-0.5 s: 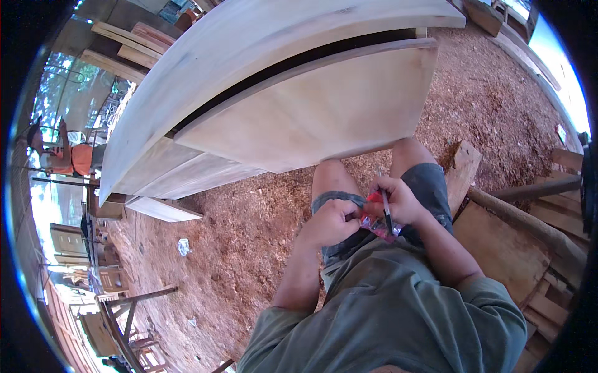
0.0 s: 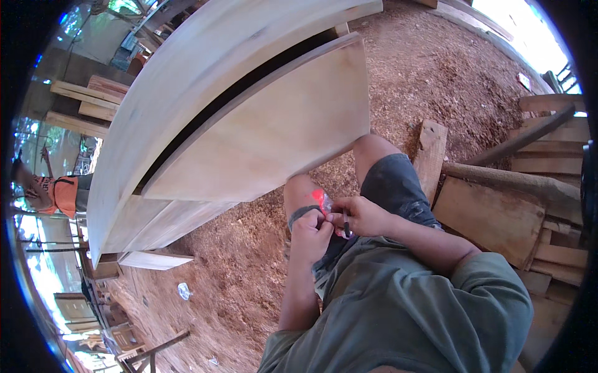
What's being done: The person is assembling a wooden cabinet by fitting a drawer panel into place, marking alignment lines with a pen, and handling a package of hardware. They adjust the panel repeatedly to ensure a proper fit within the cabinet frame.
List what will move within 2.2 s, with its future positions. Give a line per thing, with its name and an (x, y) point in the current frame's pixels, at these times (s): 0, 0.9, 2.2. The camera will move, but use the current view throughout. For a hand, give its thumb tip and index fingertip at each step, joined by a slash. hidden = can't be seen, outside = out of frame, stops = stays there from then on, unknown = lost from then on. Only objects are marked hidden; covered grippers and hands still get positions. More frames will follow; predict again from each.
red and clear plastic hardware packet: (321, 201) (337, 206) (328, 209)
left hand: (328, 221)/(326, 225) (341, 227)/(338, 228) (327, 218)/(322, 216)
right hand: (330, 219)/(334, 219) (349, 226)/(346, 221) (338, 225)/(340, 221)

